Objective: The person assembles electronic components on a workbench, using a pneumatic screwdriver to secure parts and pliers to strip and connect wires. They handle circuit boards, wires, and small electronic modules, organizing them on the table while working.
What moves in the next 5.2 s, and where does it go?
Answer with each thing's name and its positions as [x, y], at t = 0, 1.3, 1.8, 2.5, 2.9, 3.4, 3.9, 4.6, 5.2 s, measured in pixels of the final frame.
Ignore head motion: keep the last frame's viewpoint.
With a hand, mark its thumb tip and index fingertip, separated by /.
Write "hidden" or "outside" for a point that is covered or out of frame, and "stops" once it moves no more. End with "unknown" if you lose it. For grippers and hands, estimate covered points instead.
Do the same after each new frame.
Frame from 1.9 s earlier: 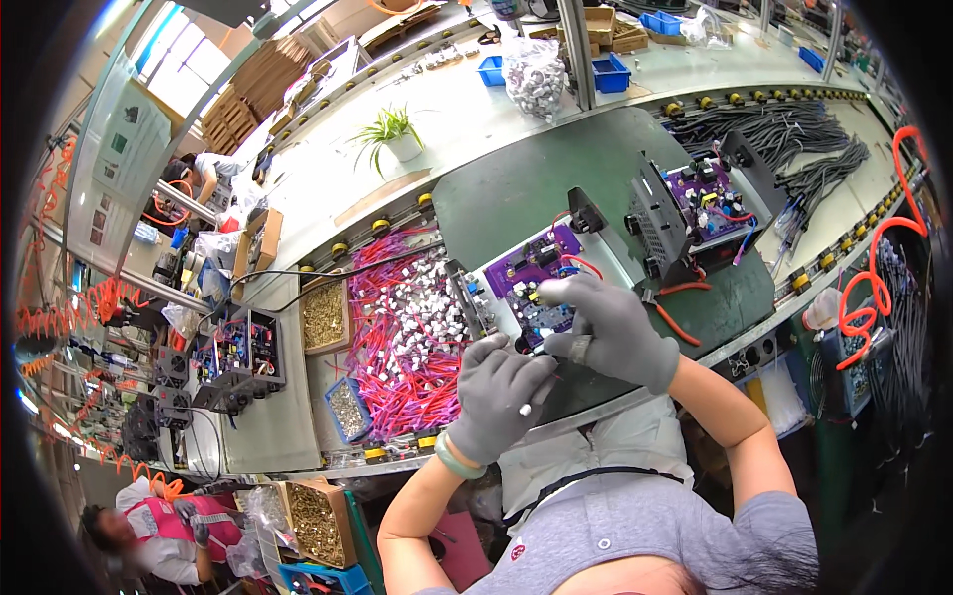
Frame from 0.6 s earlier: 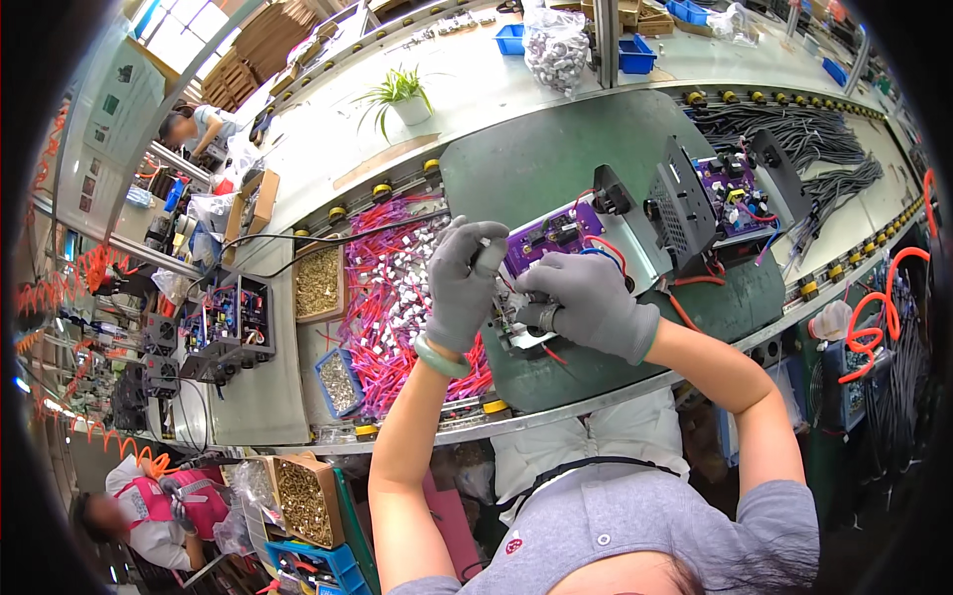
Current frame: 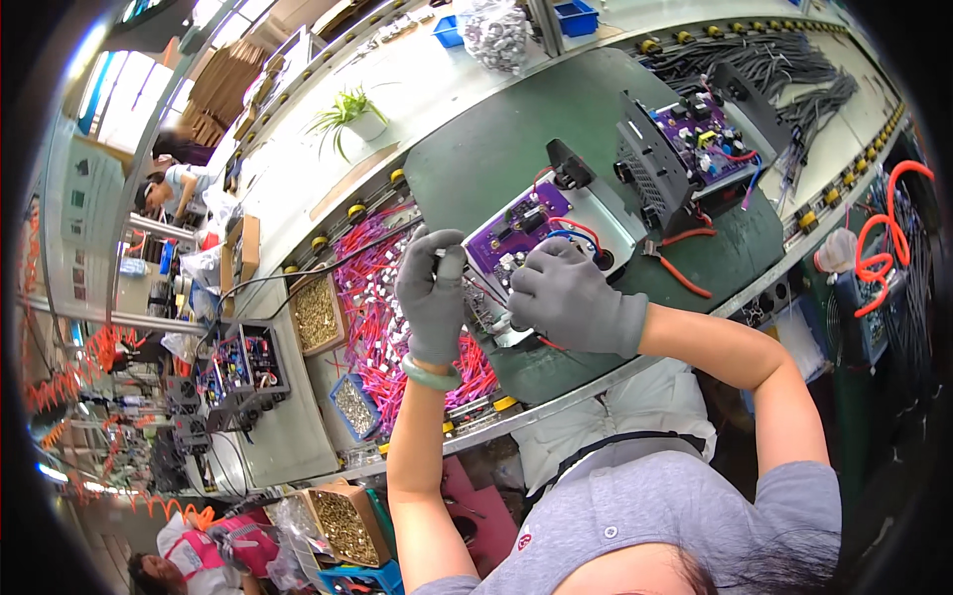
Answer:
open metal chassis with purple circuit board: [543, 245] [543, 245] [543, 245] [519, 257] [520, 254] [525, 250] [529, 242] [529, 242] [534, 261]
thin wire with white connectors: [474, 280] [471, 273] [482, 267] [472, 258] [471, 270] [465, 265] [487, 279] [466, 301] [477, 273]
left hand: [457, 249]/[455, 240] [460, 279]/[442, 263] [474, 265]/[463, 264] [462, 305]/[468, 269] [463, 308]/[467, 275] [468, 306]/[472, 276] [486, 291]/[476, 284] [463, 286]/[451, 293] [489, 316]/[447, 267]
right hand: [526, 314]/[529, 311] [477, 279]/[474, 280] [484, 282]/[483, 272] [497, 265]/[496, 264] [494, 269]/[486, 266] [490, 281]/[486, 272] [507, 288]/[503, 273] [477, 294]/[468, 285] [494, 265]/[487, 272]

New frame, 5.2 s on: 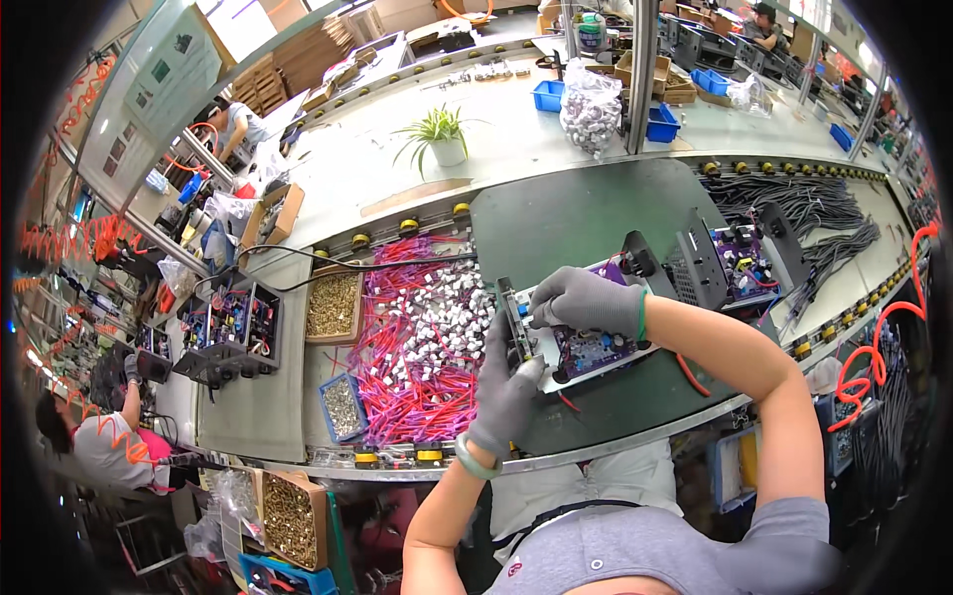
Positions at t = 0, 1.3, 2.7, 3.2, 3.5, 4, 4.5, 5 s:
open metal chassis with purple circuit board: [584, 324] [579, 319] [615, 308] [593, 318] stops
thin wire with white connectors: hidden hidden [531, 308] [563, 273] [550, 281] [544, 281] [556, 281] [535, 288]
left hand: [533, 360]/[505, 305] [413, 317]/[414, 320] [572, 317]/[573, 304] [562, 288]/[553, 286] [553, 302]/[545, 304] [553, 324]/[520, 303] [538, 277]/[542, 246] [530, 282]/[522, 279]
right hand: [549, 318]/[537, 322] [632, 255]/[621, 241] [585, 304]/[577, 331] [625, 280]/[625, 264] [624, 288]/[624, 276] [623, 291]/[623, 281] [616, 284]/[617, 282] [547, 293]/[543, 280]

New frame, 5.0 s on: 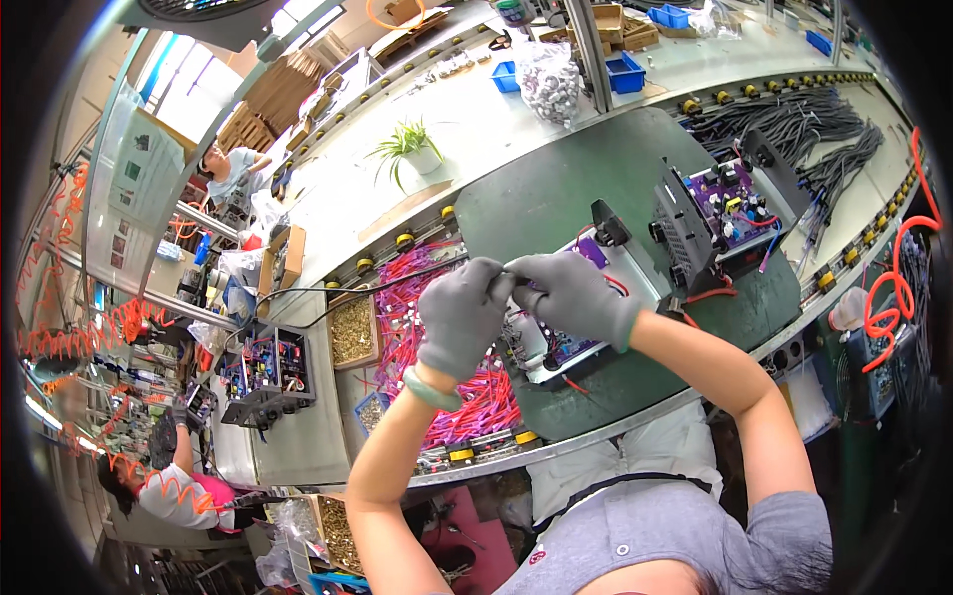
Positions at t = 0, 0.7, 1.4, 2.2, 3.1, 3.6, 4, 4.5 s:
red wire with pink terminal sleeves: hidden hidden hidden hidden hidden [461, 408] [410, 362] [593, 243]
red wire with pink terminal sleeves: hidden hidden hidden hidden hidden [465, 410] [413, 361] [603, 225]
left hand: [505, 278]/[497, 277] [504, 333]/[499, 305] [496, 324]/[498, 308] [510, 303]/[474, 271] [532, 327]/[515, 276] [470, 411]/[460, 404] [431, 377]/[427, 375] [584, 278]/[581, 266]
right hand: [522, 286]/[518, 273] [523, 292]/[518, 288] [526, 307]/[518, 297] [621, 224]/[605, 197] [629, 212]/[613, 187] [626, 213]/[611, 188] [620, 212]/[610, 178] [590, 267]/[590, 262]

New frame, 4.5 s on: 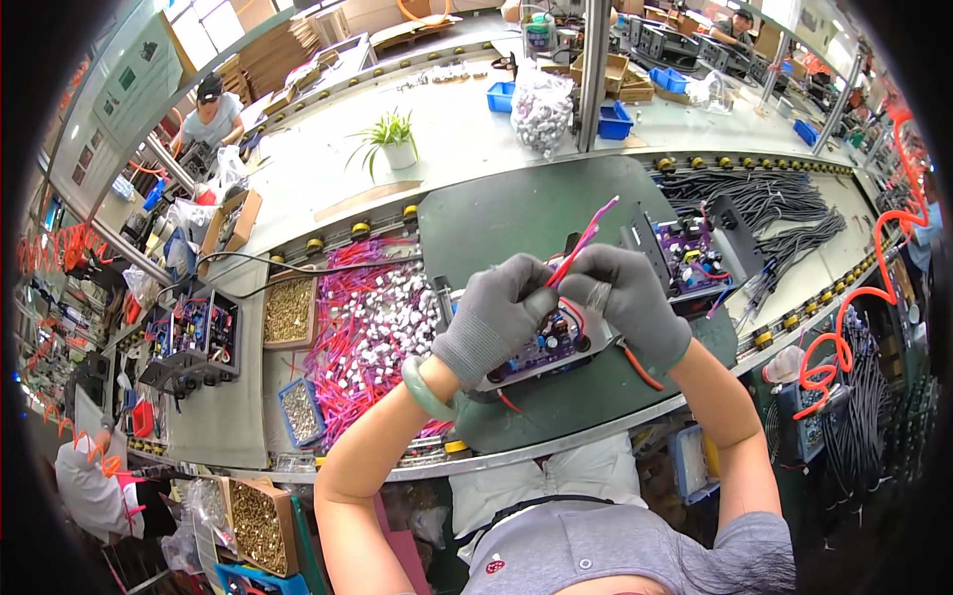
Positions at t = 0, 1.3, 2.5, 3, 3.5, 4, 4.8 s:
red wire with pink terminal sleeves: [566, 262] [508, 244] [522, 296] [535, 299] [520, 278] [509, 266] hidden
red wire with pink terminal sleeves: [579, 247] [566, 287] [566, 305] [573, 339] [559, 277] [560, 275] hidden
left hand: [551, 293]/[548, 281] [516, 267]/[512, 273] [530, 316]/[529, 311] [535, 319]/[521, 315] [533, 302]/[524, 292] [529, 300]/[517, 296] [520, 306]/[514, 303]
right hand: [561, 282]/[560, 279] [559, 303]/[560, 298] [563, 313]/[562, 304] [565, 322]/[559, 314] [549, 293]/[551, 292] [549, 288]/[549, 284] [527, 291]/[529, 287]

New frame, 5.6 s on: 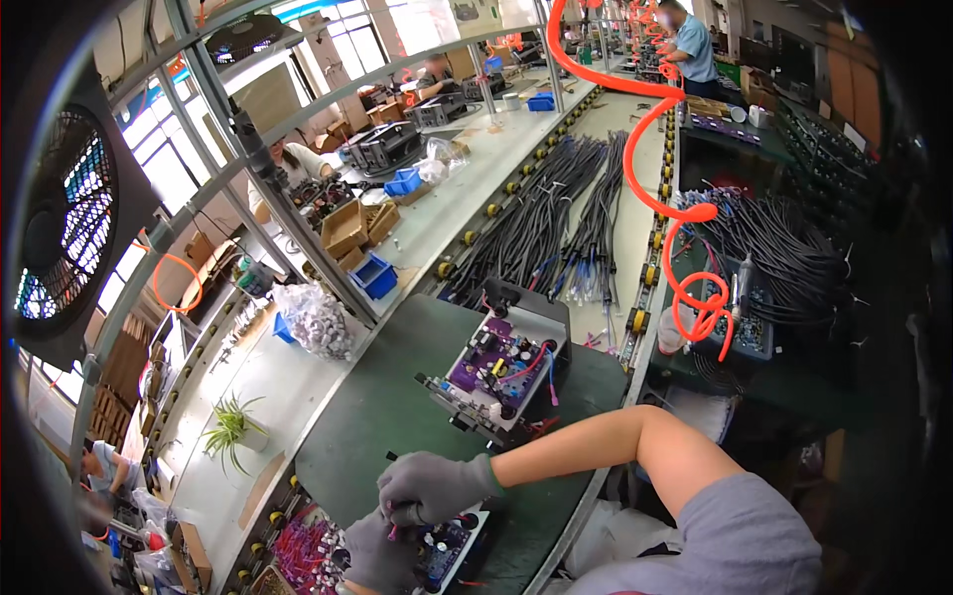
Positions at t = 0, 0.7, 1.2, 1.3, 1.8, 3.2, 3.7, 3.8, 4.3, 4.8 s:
red wire with pink terminal sleeves: hidden [406, 480] [402, 497] [403, 493] [418, 455] [421, 472] [411, 486] [404, 484] [404, 482] hidden
red wire with pink terminal sleeves: [393, 527] [434, 512] [434, 512] [434, 512] [434, 512] [434, 512] [434, 512] [434, 512] [434, 512] [405, 490]
left hand: [416, 523]/[409, 520] [414, 488]/[421, 492] [402, 493]/[398, 488] [401, 493]/[396, 490] [421, 476]/[414, 475] [421, 479]/[413, 478] [410, 488]/[405, 488] [409, 483]/[404, 483] [409, 486]/[401, 488] [407, 487]/[395, 486]
right hand: [397, 518]/[395, 514] [416, 482]/[401, 475] [412, 481]/[411, 477] [412, 481]/[413, 475] [424, 454]/[411, 439] [423, 463]/[419, 451] [414, 463]/[411, 449] [412, 462]/[408, 447] [418, 468]/[420, 456] [409, 476]/[402, 456]

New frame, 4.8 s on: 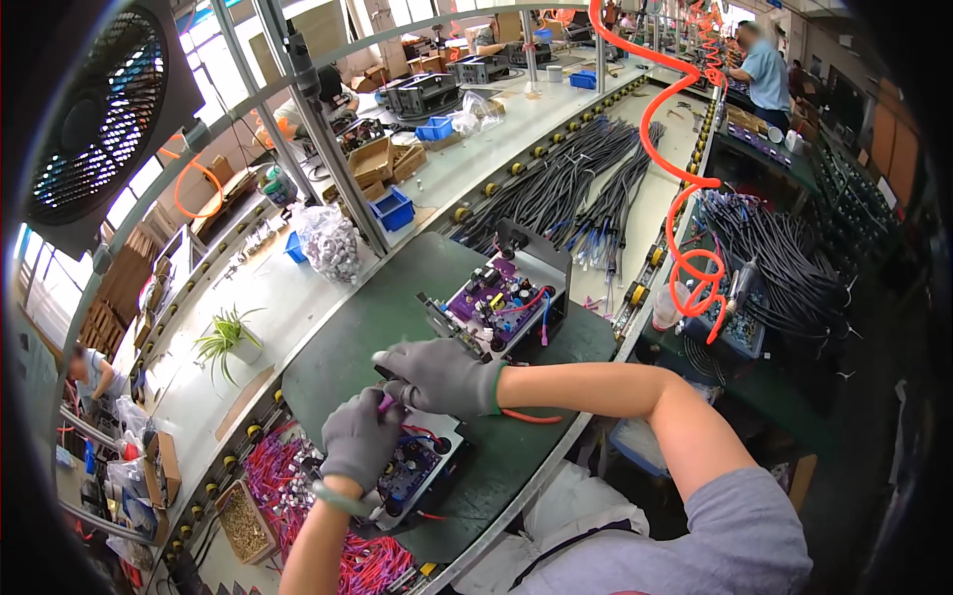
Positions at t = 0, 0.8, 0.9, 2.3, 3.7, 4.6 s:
open metal chassis with purple circuit board: [395, 458] [400, 457] [400, 457] [401, 463] [294, 547] [294, 547]
open metal chassis with purple circuit board: [499, 300] [499, 300] [499, 300] [499, 300] [497, 306] [405, 409]
green work pallet: [439, 384] [439, 384] [439, 384] [439, 384] [434, 386] [374, 444]
left hand: [389, 404]/[377, 403] [385, 404]/[380, 406] [388, 402]/[383, 404] [399, 410]/[392, 408] [471, 356]/[446, 320] [356, 438]/[351, 439]
right hand: [393, 390]/[390, 371] [417, 384]/[398, 356] [418, 384]/[399, 357] [426, 393]/[408, 363] [522, 275]/[536, 258] [411, 342]/[400, 339]

